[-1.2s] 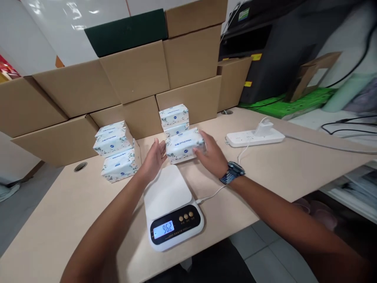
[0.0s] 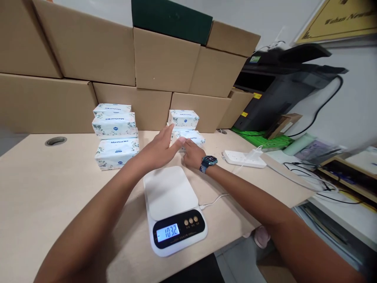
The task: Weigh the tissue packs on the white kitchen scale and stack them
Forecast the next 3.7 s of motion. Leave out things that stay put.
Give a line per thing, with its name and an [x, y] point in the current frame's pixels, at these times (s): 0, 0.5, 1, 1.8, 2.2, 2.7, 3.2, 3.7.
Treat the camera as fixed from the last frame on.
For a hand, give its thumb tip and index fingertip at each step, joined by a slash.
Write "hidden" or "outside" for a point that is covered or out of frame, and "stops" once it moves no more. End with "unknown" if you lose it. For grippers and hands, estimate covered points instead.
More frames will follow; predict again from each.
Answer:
white floral Manhua tissue pack: [117, 153] [117, 153] [119, 156] [120, 169] [120, 172] [172, 181] [170, 187] [171, 191]
left hand: [184, 136]/[176, 125] [138, 142]/[127, 139] [148, 148]/[134, 142] [128, 182]/[123, 152] [120, 197]/[120, 156] [164, 208]/[170, 158] [165, 208]/[163, 169] [167, 215]/[134, 170]
right hand: [186, 155]/[180, 140] [184, 154]/[178, 141] [183, 154]/[177, 140] [158, 158]/[160, 142] [123, 198]/[121, 146] [175, 211]/[180, 143] [187, 208]/[179, 157] [190, 216]/[186, 160]

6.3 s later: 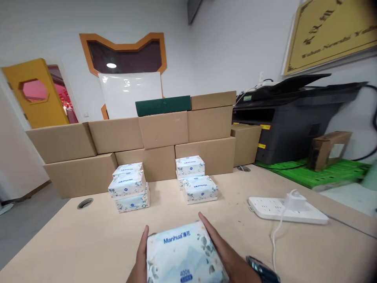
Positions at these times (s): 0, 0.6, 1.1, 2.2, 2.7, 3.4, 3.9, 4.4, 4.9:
white floral Manhua tissue pack: [184, 255] [208, 188] [210, 206] [212, 211] stops
white floral Manhua tissue pack: [127, 185] [127, 185] [127, 185] [133, 182] [156, 202] [185, 247] stops
left hand: [167, 282]/[138, 225] [213, 203]/[184, 170] [212, 219]/[183, 184] [111, 185]/[119, 182] [109, 260]/[124, 204] [147, 248]/[146, 230] [149, 247]/[146, 232] [151, 247]/[143, 230] [148, 247]/[142, 231]
right hand: outside/[198, 211] [222, 194]/[220, 181] [222, 207]/[216, 197] [154, 200]/[160, 177] [180, 208]/[177, 183] [213, 239]/[200, 219] [216, 236]/[202, 221] stops

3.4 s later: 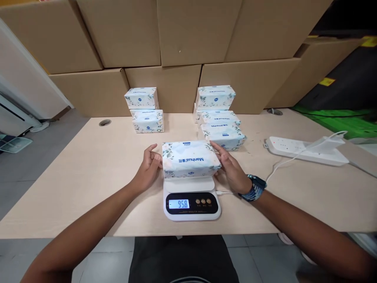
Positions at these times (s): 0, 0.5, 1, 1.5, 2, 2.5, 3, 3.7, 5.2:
white floral Manhua tissue pack: [190, 158] [191, 159] [191, 159] [190, 159] [190, 159] [185, 167] [230, 118] [228, 110] [222, 107]
left hand: [159, 154]/[156, 145] [160, 155]/[156, 147] [161, 155]/[154, 145] [158, 155]/[153, 145] [151, 149]/[152, 163] [159, 182]/[157, 191] [206, 141]/[187, 144] [200, 118]/[191, 128] [135, 111]/[133, 112]
right hand: [221, 152]/[207, 142] [226, 150]/[209, 144] [225, 149]/[210, 143] [227, 149]/[211, 141] [226, 149]/[219, 166] [203, 183]/[213, 179] [244, 137]/[249, 130] [234, 122]/[243, 103] unknown

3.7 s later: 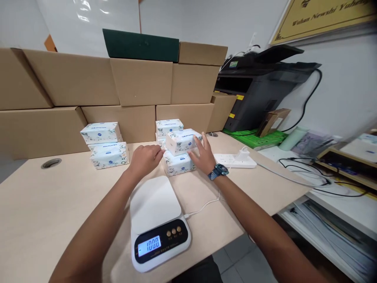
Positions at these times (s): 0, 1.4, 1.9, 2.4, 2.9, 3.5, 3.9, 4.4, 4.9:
white floral Manhua tissue pack: [110, 156] [114, 160] [44, 135] [155, 196] [160, 192] stops
left hand: [161, 150]/[156, 160] [98, 149]/[95, 150] unknown

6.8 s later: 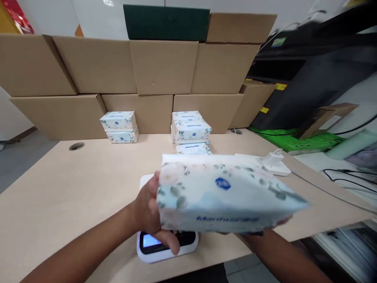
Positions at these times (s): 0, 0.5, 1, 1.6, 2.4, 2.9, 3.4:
white floral Manhua tissue pack: [186, 156] [192, 143] [199, 146] stops

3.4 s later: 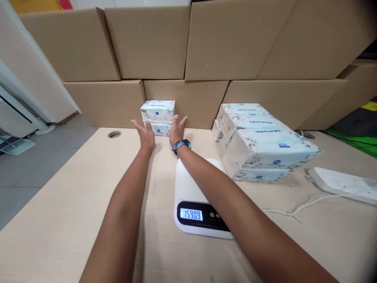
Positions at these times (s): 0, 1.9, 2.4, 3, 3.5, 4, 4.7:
white floral Manhua tissue pack: [158, 111] hidden [246, 203] [238, 197] [233, 201] [229, 197] [229, 197]
white digital kitchen scale: [201, 197] outside [270, 254] [260, 245] [241, 251] [237, 246] [237, 246]

